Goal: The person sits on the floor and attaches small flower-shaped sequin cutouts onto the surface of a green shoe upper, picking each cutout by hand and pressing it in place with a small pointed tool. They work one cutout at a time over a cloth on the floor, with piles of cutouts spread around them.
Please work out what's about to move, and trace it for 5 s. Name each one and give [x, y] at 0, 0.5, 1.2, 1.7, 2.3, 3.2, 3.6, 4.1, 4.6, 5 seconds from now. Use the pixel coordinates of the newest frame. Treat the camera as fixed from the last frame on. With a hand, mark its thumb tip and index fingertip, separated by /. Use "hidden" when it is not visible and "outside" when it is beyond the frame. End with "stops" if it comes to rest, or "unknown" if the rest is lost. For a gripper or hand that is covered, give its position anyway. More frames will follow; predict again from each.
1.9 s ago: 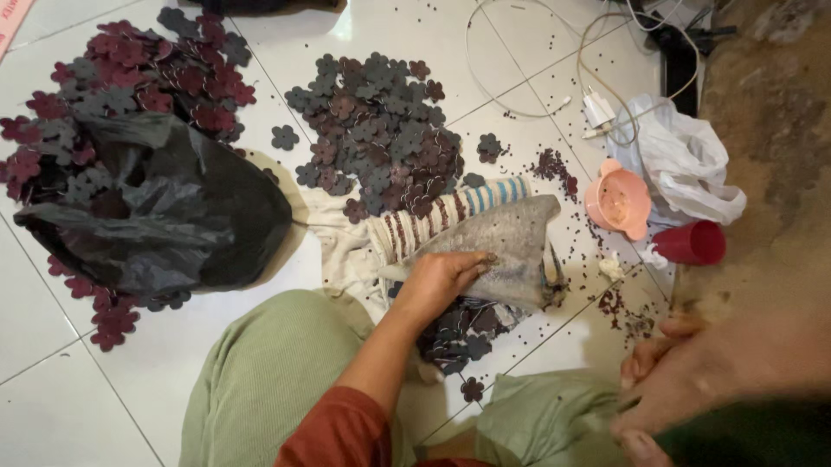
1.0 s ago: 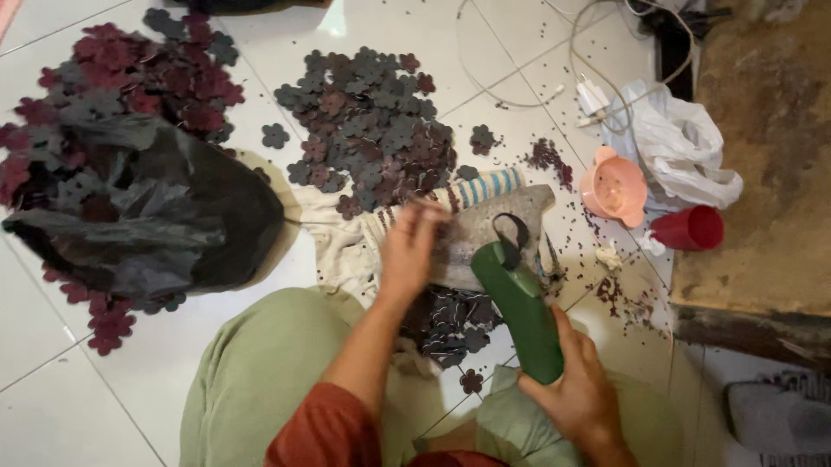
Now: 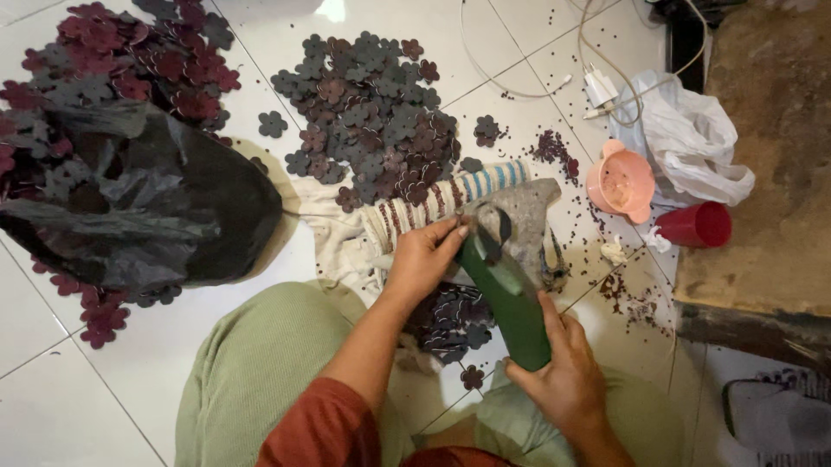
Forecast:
green plastic shoe last: [506, 288] [531, 278] [535, 268] [533, 268] [517, 241] [521, 231] stops
thin metal punch tool: [461, 223] [445, 220] [481, 273] [452, 234] [471, 240] [462, 240] [492, 276] [467, 264] [448, 222] [435, 225]
maroon flower cutout: hidden hidden hidden hidden [488, 270] hidden hidden [468, 253] stops
left hand: [463, 232]/[460, 220] [444, 235]/[439, 216] [487, 277]/[472, 266] [454, 242]/[443, 239] [484, 253]/[478, 261] [470, 251]/[462, 239] [497, 302]/[488, 277] [475, 280]/[467, 271] [452, 232]/[460, 219] [453, 233]/[456, 226]
right hand: [509, 365]/[549, 291] [512, 346]/[559, 288] [514, 336]/[566, 278] [513, 336]/[569, 279] [506, 303]/[560, 244] [501, 299]/[504, 292] [520, 293]/[509, 295] [516, 296]/[507, 299] [517, 285]/[558, 247] [517, 285]/[553, 250]

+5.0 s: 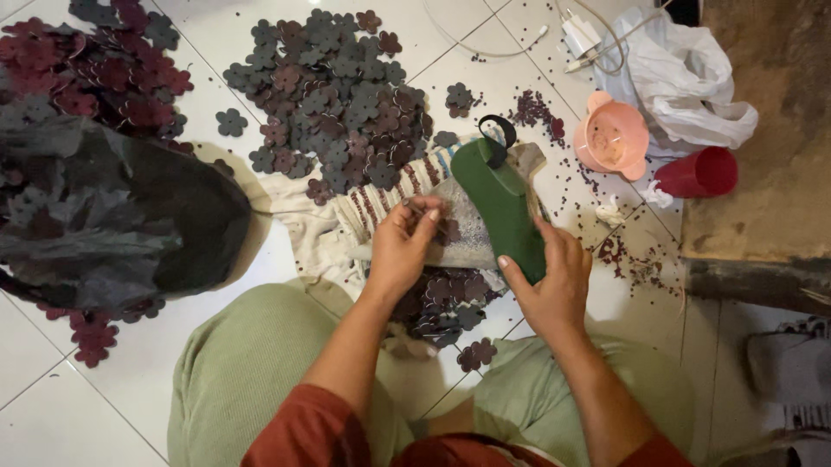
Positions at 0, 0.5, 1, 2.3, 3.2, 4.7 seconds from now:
green plastic shoe last: [499, 204] [498, 206] [497, 208] [737, 398] [507, 246] [498, 199]
thin metal punch tool: [415, 208] [418, 209] [465, 221] [469, 221] hidden [444, 219]
left hand: [435, 213]/[438, 206] [438, 214]/[443, 203] [461, 230]/[464, 208] [469, 232]/[470, 216] [465, 233]/[458, 221] [443, 230]/[435, 219]
right hand: [505, 260]/[540, 219] [504, 261]/[540, 220] [491, 279]/[542, 212] [574, 345]/[679, 278] [501, 330]/[550, 263] [462, 284]/[466, 272]

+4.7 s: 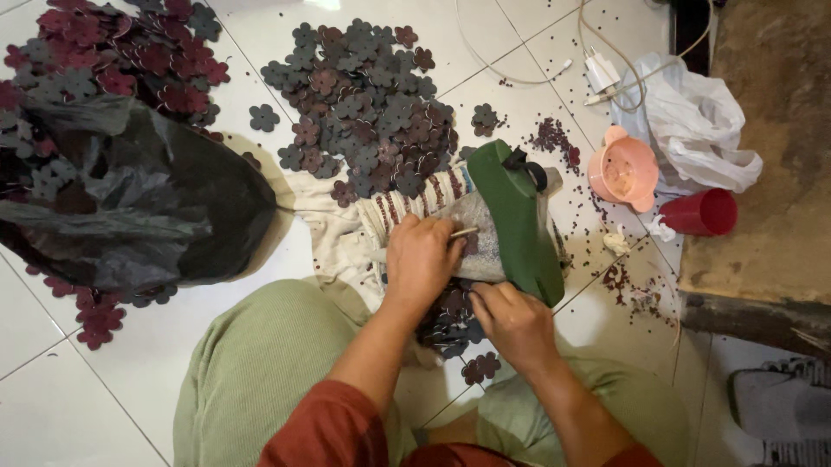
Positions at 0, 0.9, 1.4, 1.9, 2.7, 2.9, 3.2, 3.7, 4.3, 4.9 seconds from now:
green plastic shoe last: [517, 218] [517, 218] [510, 215] [507, 214] [755, 343] [581, 284] [543, 267] [525, 259] [750, 397] [518, 308]
thin metal punch tool: [462, 232] [450, 209] [452, 219] [459, 221] [492, 239] [495, 243] [495, 244] [493, 247] [491, 250] [476, 228]
left hand: [460, 242]/[454, 231] [455, 220]/[456, 210] [465, 229]/[470, 224] [469, 233]/[473, 229] [484, 259]/[494, 239] [484, 259]/[491, 247] [482, 257]/[489, 236] [478, 257]/[478, 248] [484, 258]/[491, 241] [476, 238]/[482, 228]
right hand: [474, 297]/[480, 286] [484, 260]/[493, 247] [528, 250]/[554, 216] [527, 252]/[547, 219] [594, 348]/[646, 289] [541, 347]/[591, 291] [526, 352]/[568, 289] [515, 341]/[568, 280] [583, 365]/[646, 302] [512, 380]/[558, 307]

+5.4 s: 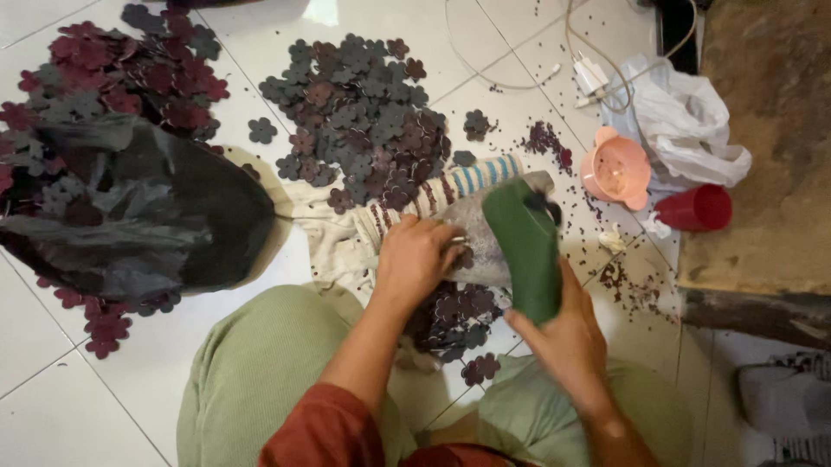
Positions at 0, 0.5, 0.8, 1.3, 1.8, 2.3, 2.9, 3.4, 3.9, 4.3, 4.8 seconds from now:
green plastic shoe last: [527, 249] [500, 206] [497, 207] [498, 207] [497, 207] [505, 209] stops
thin metal punch tool: [457, 240] [449, 242] [441, 256] [443, 268] [444, 280] [439, 265] [432, 254] [436, 253] [432, 238] [450, 261] [428, 223]
dark brown flower cutout: hidden hidden hidden hidden hidden [459, 282] [459, 264] [462, 262] [447, 241] [457, 253] [455, 256]
left hand: [453, 250]/[451, 232] [451, 247]/[451, 233] [443, 266]/[447, 251] [452, 309]/[452, 306] [454, 298]/[449, 280] [450, 272]/[440, 268] [446, 263]/[442, 259] [462, 267]/[449, 273] [439, 249]/[428, 244] [447, 264]/[441, 260] [439, 235]/[441, 222]
right hand: [509, 316]/[563, 258] [491, 269]/[541, 211] [489, 269]/[537, 211] [486, 269]/[534, 209] [486, 269]/[534, 209] [491, 263]/[530, 214] [482, 279]/[487, 272] [483, 279]/[490, 272] [491, 275]/[496, 270] [476, 298]/[492, 282] [494, 257]/[533, 214]

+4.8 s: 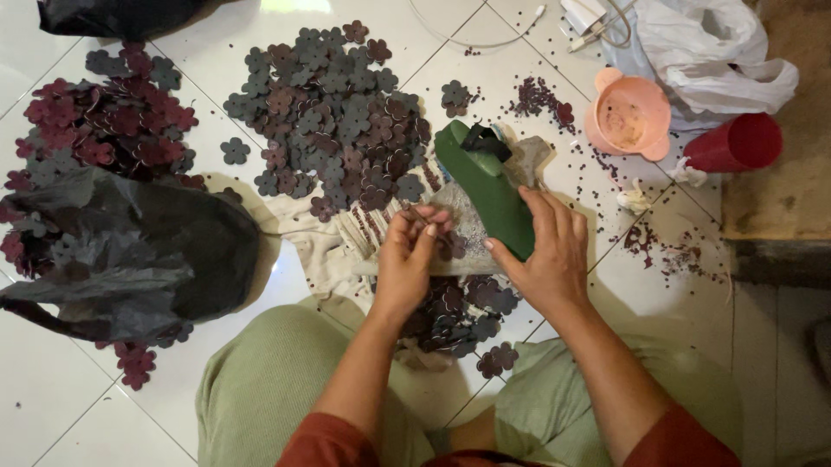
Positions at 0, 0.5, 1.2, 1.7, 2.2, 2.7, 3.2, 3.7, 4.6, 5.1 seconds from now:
green plastic shoe last: [488, 189] [487, 187] [606, 191] [503, 259] [498, 252] [582, 285] [768, 399] [531, 281] [463, 209] [454, 212]
thin metal punch tool: [418, 215] [433, 225] [463, 233] [468, 233] [472, 232] [477, 231] [479, 231] [461, 220] [429, 209] [465, 229]
dark brown flower cutout: [451, 245] [451, 245] [451, 245] [451, 245] [451, 245] [451, 245] [451, 245] [451, 245] [451, 245] [483, 255]
left hand: [431, 227]/[433, 212] [442, 231]/[444, 225] [461, 245]/[466, 227] [466, 249]/[466, 236] [468, 244]/[469, 228] [475, 244]/[474, 229] [476, 243]/[475, 228] [463, 229]/[461, 218] [442, 214]/[453, 205] [478, 239]/[486, 227]
right hand: [491, 242]/[526, 190] [491, 243]/[526, 190] [548, 295]/[609, 225] [510, 342]/[559, 257] [509, 330]/[562, 248] [531, 327]/[573, 241] [582, 346]/[640, 257] [556, 346]/[597, 261] [496, 257]/[540, 181] [495, 260]/[515, 229]

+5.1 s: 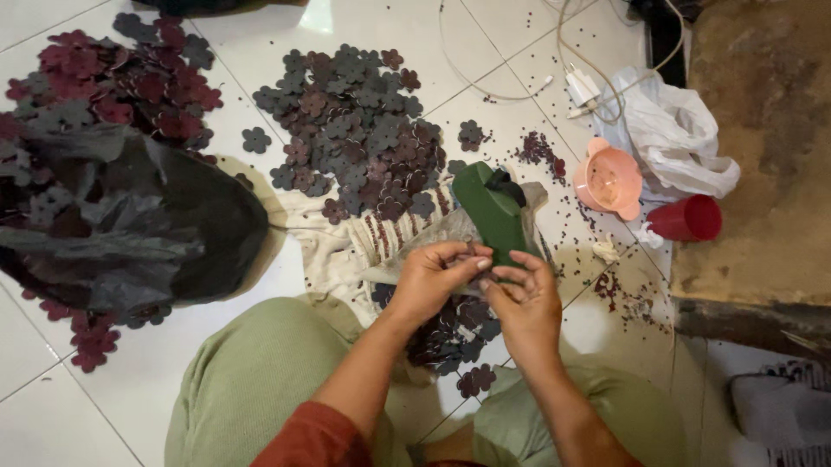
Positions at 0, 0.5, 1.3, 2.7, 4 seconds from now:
green plastic shoe last: [493, 217] [493, 217] [493, 217] [499, 233] [514, 267]
thin metal punch tool: [467, 252] [418, 213] [374, 196] [447, 234] [469, 261]
maroon flower cutout: hidden hidden [461, 315] [453, 271] hidden
left hand: [479, 262]/[487, 253] [432, 219]/[433, 212] [377, 190]/[381, 177] [451, 247]/[460, 234] [466, 271]/[468, 263]
right hand: [488, 284]/[509, 259] [496, 287]/[513, 262] [453, 320]/[454, 300] [523, 259]/[534, 236] [502, 340]/[550, 266]

